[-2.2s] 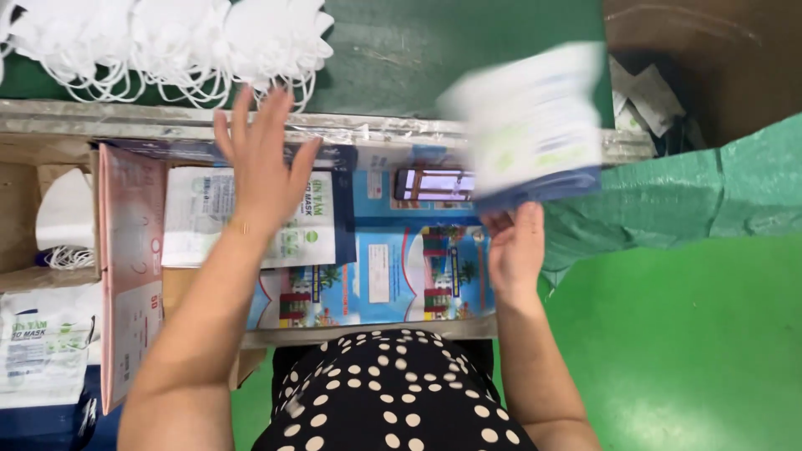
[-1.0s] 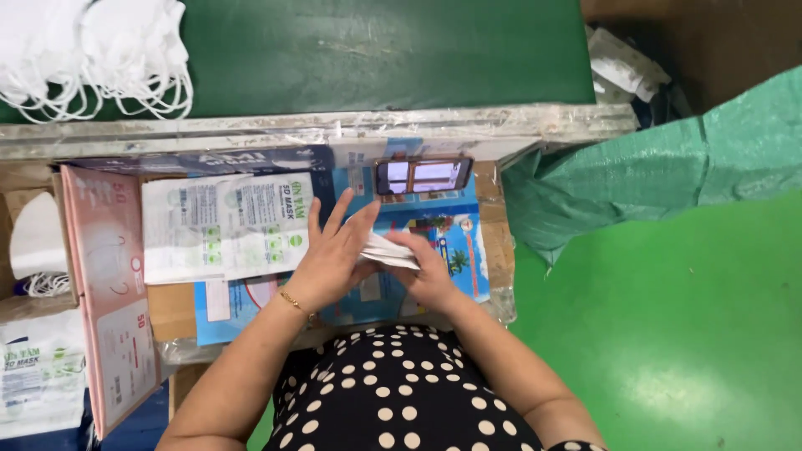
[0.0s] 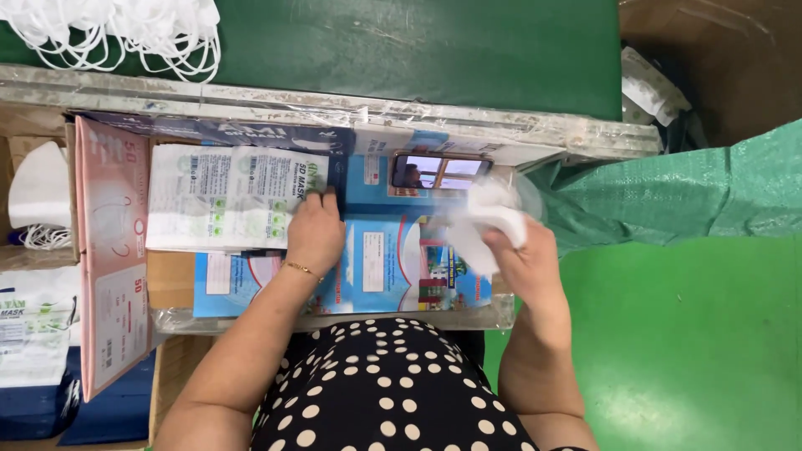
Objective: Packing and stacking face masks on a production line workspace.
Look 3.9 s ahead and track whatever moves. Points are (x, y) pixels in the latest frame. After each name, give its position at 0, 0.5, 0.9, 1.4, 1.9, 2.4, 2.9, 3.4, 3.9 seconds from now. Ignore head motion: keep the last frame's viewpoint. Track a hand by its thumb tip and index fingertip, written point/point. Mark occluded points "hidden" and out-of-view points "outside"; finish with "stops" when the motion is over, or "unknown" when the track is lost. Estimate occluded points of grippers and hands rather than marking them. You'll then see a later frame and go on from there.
stack of white face masks: (489, 225) (387, 291) (384, 241) (390, 252) (368, 239) hidden hidden hidden hidden
stack of white face masks: (163, 20) (163, 20) (163, 20) (163, 20) (163, 20) (163, 20) (163, 20) (363, 28) (404, 224)
white and navy mask pouch: (286, 198) (300, 200) (326, 189) (351, 250) (355, 249) (355, 279) (457, 171) hidden hidden
left hand: (335, 219)/(330, 192) (353, 213)/(339, 218) (352, 229)/(342, 226) (372, 234)/(367, 217) (338, 210)/(333, 211) (373, 257)/(367, 246) (319, 143)/(309, 114) (350, 52)/(349, 14) (376, 257)/(389, 188)
right hand: (488, 242)/(490, 231) (426, 282)/(422, 247) (388, 243)/(394, 226) (389, 268)/(384, 259) (386, 267)/(398, 243) (388, 276)/(397, 232) (465, 219)/(463, 207) (479, 212)/(474, 194) (400, 254)/(428, 198)

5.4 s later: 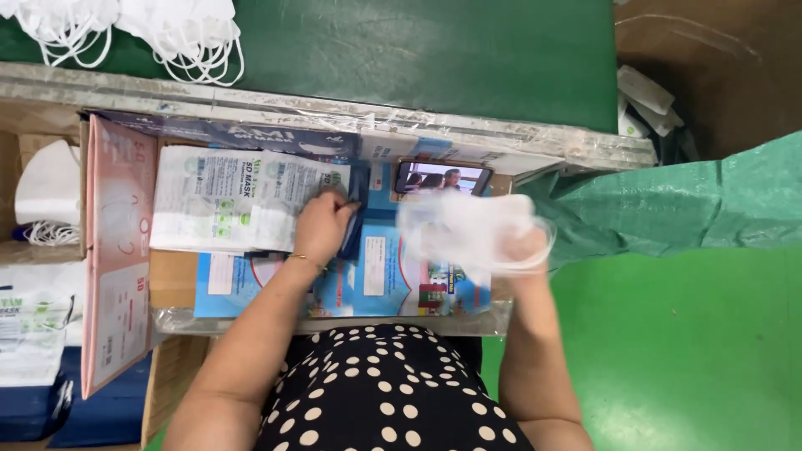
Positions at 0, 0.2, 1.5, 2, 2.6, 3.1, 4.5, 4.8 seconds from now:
stack of white face masks: (476, 231) (435, 250) hidden hidden hidden hidden hidden hidden
stack of white face masks: (183, 25) (183, 25) (183, 25) (183, 25) (179, 14) (415, 167) (539, 241) (515, 216)
white and navy mask pouch: (301, 203) (319, 211) (375, 253) (387, 273) (601, 104) (659, 107) stops
white and navy mask pouch: hidden hidden (348, 214) (348, 214) (348, 214) (348, 214) (331, 200) (326, 199)
left hand: (355, 205)/(342, 208) (365, 212)/(350, 217) (363, 217)/(357, 215) (380, 265)/(378, 256) (274, 81)/outside (383, 192)/(391, 168) (367, 224)/(369, 194) (366, 206)/(355, 205)
right hand: (481, 222)/(472, 228) (437, 270)/(434, 252) (394, 268)/(395, 256) (394, 267)/(390, 261) (530, 212)/(518, 198) (455, 231)/(473, 183) (561, 236)/(542, 235) (519, 233)/(518, 221)

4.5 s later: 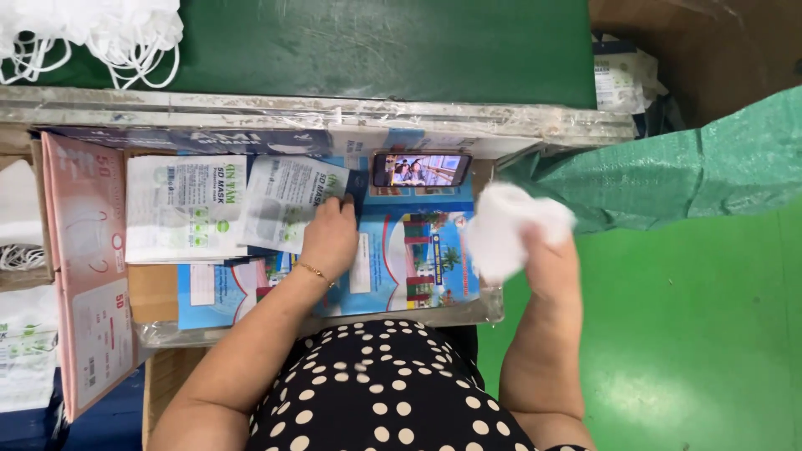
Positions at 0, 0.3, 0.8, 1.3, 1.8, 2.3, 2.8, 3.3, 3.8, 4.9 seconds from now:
stack of white face masks: (514, 228) (491, 204) (369, 251) (389, 246) hidden hidden hidden hidden hidden hidden
stack of white face masks: (125, 25) (125, 25) (125, 25) (125, 25) (125, 25) (125, 25) outside (384, 227) (379, 256) (518, 254)
white and navy mask pouch: (298, 204) (292, 204) (310, 203) (355, 267) (352, 283) (359, 265) (607, 69) (612, 81) stops
left hand: (347, 224)/(346, 194) (345, 206)/(334, 206) (353, 232)/(343, 235) (363, 232)/(354, 202) (368, 252)/(366, 246) (345, 225)/(348, 219) (143, 19)/outside (356, 253)/(348, 199) (353, 262)/(371, 220) (267, 219)/(250, 193)
right hand: (541, 219)/(523, 219) (501, 220)/(499, 208) (379, 252)/(383, 234) (384, 271)/(379, 260) (383, 266)/(375, 251) (409, 249)/(411, 250) (463, 216)/(451, 209) (397, 252)/(395, 229) (369, 286)/(376, 231) (508, 214)/(502, 212)

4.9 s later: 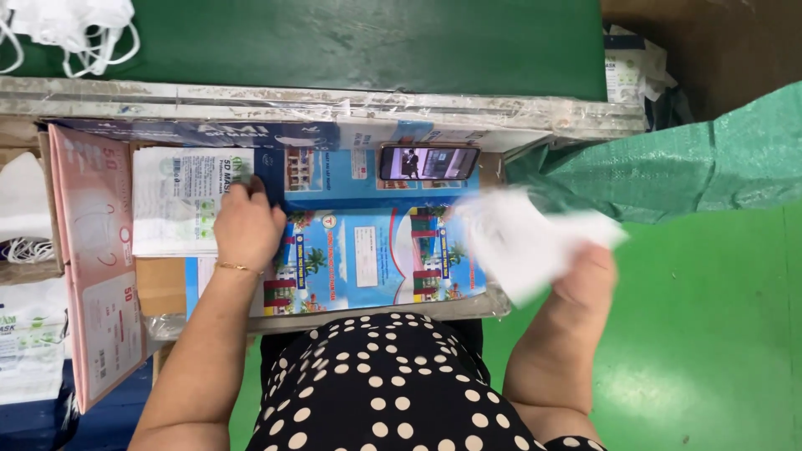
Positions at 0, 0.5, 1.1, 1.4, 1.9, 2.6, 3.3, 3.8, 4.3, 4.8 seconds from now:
stack of white face masks: (533, 244) (411, 245) (393, 229) (383, 231) (370, 248) hidden hidden hidden hidden hidden
stack of white face masks: (81, 20) (81, 20) (81, 20) (81, 20) (81, 20) (81, 20) outside (397, 217) (388, 242) (396, 240)
white and navy mask pouch: (207, 200) (206, 196) (326, 212) (331, 239) (355, 252) (356, 273) (679, 66) (644, 91) stops
left hand: (273, 205)/(256, 179) (260, 178)/(248, 180) (353, 248)/(342, 249) (354, 241)/(343, 223) (336, 215)/(333, 214) (357, 255)/(355, 246) (170, 9)/outside (358, 245)/(356, 197) (351, 258)/(372, 199) (368, 258)/(383, 210)
right hand: (520, 203)/(514, 200) (433, 259)/(431, 242) (377, 232)/(383, 222) (375, 262)/(367, 247) (372, 278)/(371, 236) (384, 263)/(384, 256) (504, 202)/(495, 189) (406, 240)/(407, 214) (375, 253)/(380, 208) (378, 257)/(376, 233)

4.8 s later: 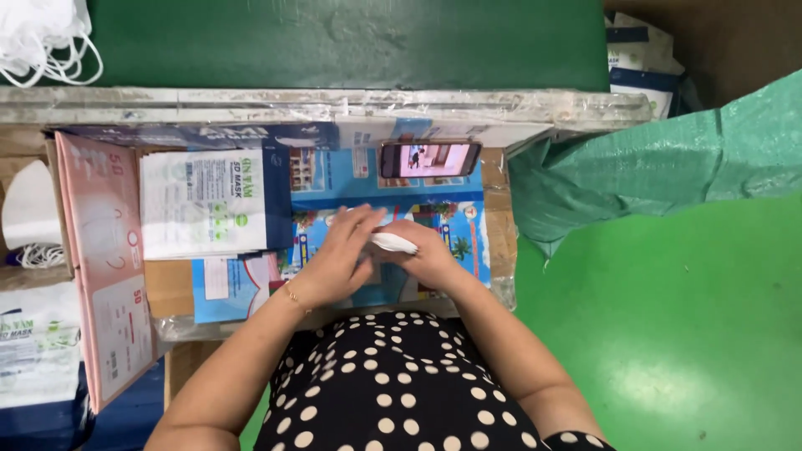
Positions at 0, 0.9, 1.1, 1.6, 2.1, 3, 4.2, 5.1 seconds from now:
stack of white face masks: (393, 243) (533, 219) (437, 217) (359, 245) (377, 235) hidden hidden hidden
stack of white face masks: (40, 25) (40, 25) (40, 25) (40, 25) (40, 25) (40, 25) outside (383, 235)
white and navy mask pouch: (214, 203) (204, 203) (200, 203) (317, 205) (341, 241) (361, 270) (630, 24) hidden
left hand: (370, 262)/(384, 214) (280, 203)/(268, 190) (261, 185)/(253, 181) (353, 246)/(343, 236) (345, 220)/(331, 202) (357, 248)/(359, 238) (198, 36)/(194, 2) (361, 252)/(374, 204)
right hand: (381, 260)/(378, 237) (524, 217)/(503, 215) (436, 234)/(439, 220) (367, 247)/(372, 226) (370, 262)/(361, 248) (377, 266)/(379, 232) (469, 208)/(460, 195) (378, 265)/(402, 202)

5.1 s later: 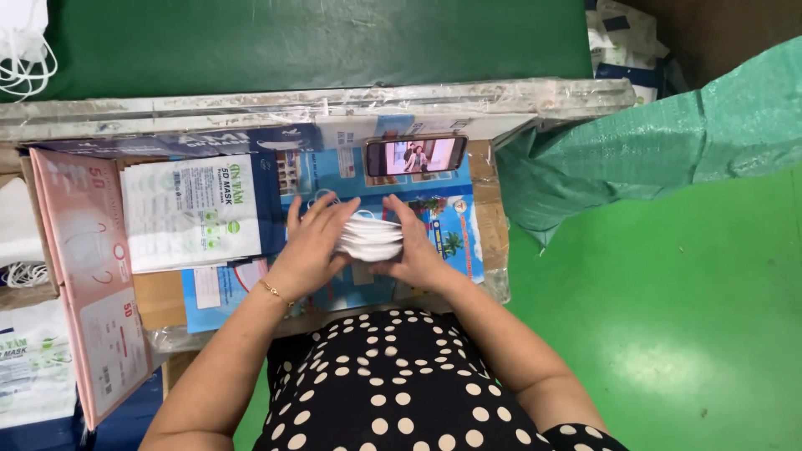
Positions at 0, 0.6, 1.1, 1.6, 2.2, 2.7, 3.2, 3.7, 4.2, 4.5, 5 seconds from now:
stack of white face masks: (370, 238) (371, 242) (455, 276) (381, 232) (372, 233) (367, 252) hidden hidden hidden hidden hidden
stack of white face masks: (20, 31) (20, 31) (20, 31) (20, 31) (20, 31) (20, 31) (20, 31) (20, 31) (20, 31) outside (358, 200)
white and navy mask pouch: (200, 210) (200, 210) (228, 215) (230, 216) (303, 203) (337, 263) (343, 278) (352, 277) (521, 88) hidden hidden
white and navy mask pouch: hidden hidden hidden hidden (227, 216) (245, 211) stops
left hand: (353, 255)/(362, 206) (338, 251)/(342, 210) (290, 233)/(277, 210) (278, 214)/(268, 213) (343, 247)/(333, 244) (343, 237)/(339, 223) (344, 250)/(344, 242) (347, 260)/(348, 253) (249, 108)/(194, 52) (141, 18)/(125, 10) (342, 219)/(350, 193)
right hand: (372, 266)/(391, 203) (380, 259)/(372, 235) (490, 230)/(477, 234) (400, 250)/(388, 236) (369, 232)/(375, 220) (372, 272)/(366, 258) (373, 274)/(368, 263) (369, 265)/(371, 259) (518, 177)/(507, 162) (471, 201)/(462, 189) (385, 232)/(387, 180)

